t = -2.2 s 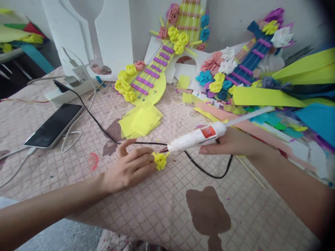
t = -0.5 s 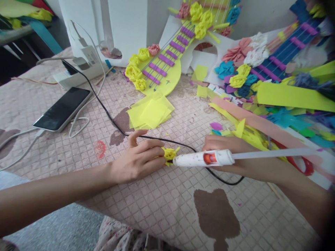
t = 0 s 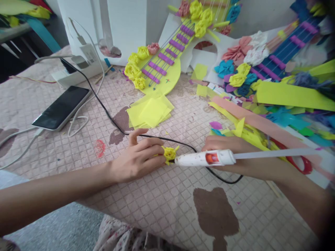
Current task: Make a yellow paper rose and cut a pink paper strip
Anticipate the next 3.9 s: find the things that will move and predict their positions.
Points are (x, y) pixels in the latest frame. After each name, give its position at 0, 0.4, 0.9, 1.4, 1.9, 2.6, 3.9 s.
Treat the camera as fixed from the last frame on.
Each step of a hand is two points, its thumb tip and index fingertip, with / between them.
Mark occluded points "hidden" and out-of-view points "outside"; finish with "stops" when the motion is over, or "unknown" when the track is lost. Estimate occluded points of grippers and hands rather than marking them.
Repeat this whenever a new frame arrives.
white hot glue gun: (205, 158) (214, 157) (219, 157) (227, 118) (210, 96) (215, 99) (215, 99)
wooden skewer: (274, 189) (274, 189) (274, 189) (274, 189) (274, 189) (274, 189) (288, 172)
left hand: (162, 158)/(166, 160) (165, 161)/(168, 161) (168, 159)/(172, 154) (168, 161)/(172, 152) (167, 160)/(172, 152) (168, 159)/(173, 153) (170, 160)/(176, 149)
right hand: (207, 163)/(213, 164) (215, 167)/(212, 163) (217, 166)/(215, 163) (216, 129)/(217, 125) (204, 107)/(206, 103) (276, 128)/(278, 117) (257, 148)/(257, 136)

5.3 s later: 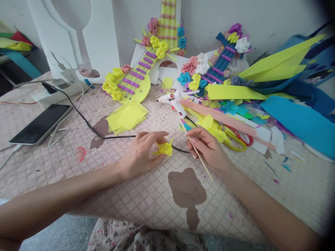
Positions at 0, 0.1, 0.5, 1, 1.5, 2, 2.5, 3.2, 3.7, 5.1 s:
yellow paper rose: (165, 149) (165, 149) (166, 151) (166, 153) (167, 155) (168, 157) stops
wooden skewer: (197, 153) (199, 155) (196, 156) (195, 157) (194, 155) (196, 149) (193, 152) (191, 153) (189, 152) (196, 153)
left hand: (163, 152)/(168, 136) (163, 154)/(168, 138) (163, 157)/(170, 139) (164, 157)/(171, 144) (164, 160)/(173, 147) (165, 161)/(174, 149) (166, 163)/(175, 151) (167, 163)/(176, 152) (167, 163)/(176, 152) (166, 163)/(174, 149)
right hand: (191, 139)/(187, 136) (190, 140)/(186, 140) (188, 142)/(183, 141) (186, 145)/(182, 143) (188, 143)/(184, 133) (181, 147)/(183, 148) (179, 150)/(182, 153) (177, 152)/(181, 156) (176, 152)/(181, 158) (183, 145)/(180, 149)

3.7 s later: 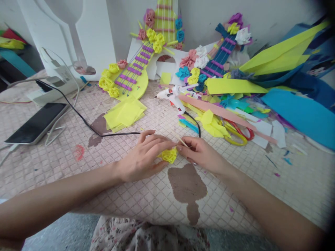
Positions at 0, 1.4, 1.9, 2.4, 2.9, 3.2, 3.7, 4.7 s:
yellow paper rose: (169, 155) (167, 155) (166, 154) (166, 155) (168, 156) (169, 157) (171, 159) (173, 160)
wooden skewer: (189, 148) (196, 148) (196, 146) (197, 145) (197, 143) (197, 143) (190, 146) (192, 148)
left hand: (166, 160)/(175, 148) (166, 160)/(173, 144) (170, 170)/(172, 143) (157, 152)/(161, 150) (156, 153)/(161, 154) (156, 156)/(162, 156) (161, 158)/(165, 160) (163, 167)/(168, 170)
right hand: (176, 148)/(181, 154) (182, 140)/(180, 145) (183, 140)/(180, 144) (185, 139)/(181, 141) (186, 139)/(183, 142) (186, 141)/(183, 143) (182, 147)/(177, 148) (182, 149)/(177, 148)

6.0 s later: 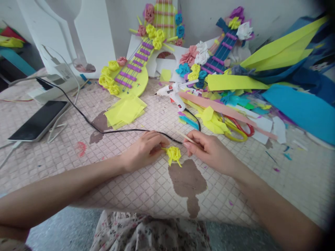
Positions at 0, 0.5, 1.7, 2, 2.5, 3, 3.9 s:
yellow paper rose: (173, 154) (167, 142) (169, 141) stops
wooden skewer: (192, 141) (177, 146) stops
left hand: (164, 149)/(168, 148) (155, 143)/(161, 138) (168, 150)/(169, 150) stops
right hand: (185, 144)/(191, 150) (184, 149)/(179, 148) (181, 150)/(180, 150) stops

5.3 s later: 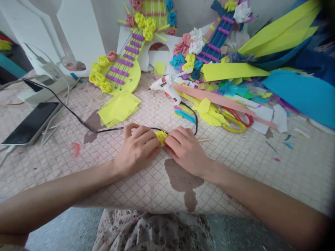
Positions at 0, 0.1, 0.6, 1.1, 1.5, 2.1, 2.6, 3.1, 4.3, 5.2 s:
yellow paper rose: (162, 137) (162, 137) (162, 138) (161, 138) (161, 138) (161, 137) (161, 138) (161, 139) (158, 138) (155, 138)
wooden skewer: (200, 140) (200, 140) (200, 140) (201, 142) (201, 143) (200, 140) (201, 143) (201, 143) hidden (199, 113)
left hand: (160, 144)/(158, 147) (160, 144)/(158, 147) (160, 145)/(158, 146) (157, 145)/(162, 150) (157, 145)/(161, 149) (160, 144)/(160, 146) (159, 143)/(159, 147) (160, 143)/(160, 146) (156, 141)/(157, 144) (149, 139)/(151, 143)
right hand: (168, 144)/(167, 147) (168, 144)/(167, 148) (168, 145)/(167, 148) (167, 145)/(167, 147) (167, 145)/(167, 147) (165, 146)/(167, 148) (167, 145)/(168, 148) (166, 145)/(167, 148) (180, 142)/(183, 144) (214, 124)/(215, 124)

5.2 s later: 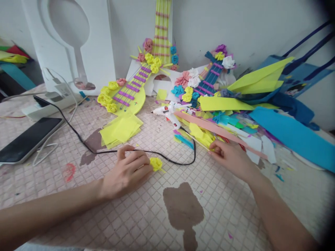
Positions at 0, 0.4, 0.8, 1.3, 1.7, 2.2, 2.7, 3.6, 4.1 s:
white hot glue gun: (169, 112) (169, 112) (169, 111) (179, 115) (196, 156) (185, 162) (184, 162) (186, 163) (189, 162)
right hand: (212, 152)/(212, 152) (209, 148)/(211, 149) (181, 127)/(182, 121) (177, 130)/(179, 131) (198, 166)/(192, 155) (189, 172)/(194, 171) (187, 172)/(194, 170) (189, 173)/(194, 169) (193, 173)/(190, 165)

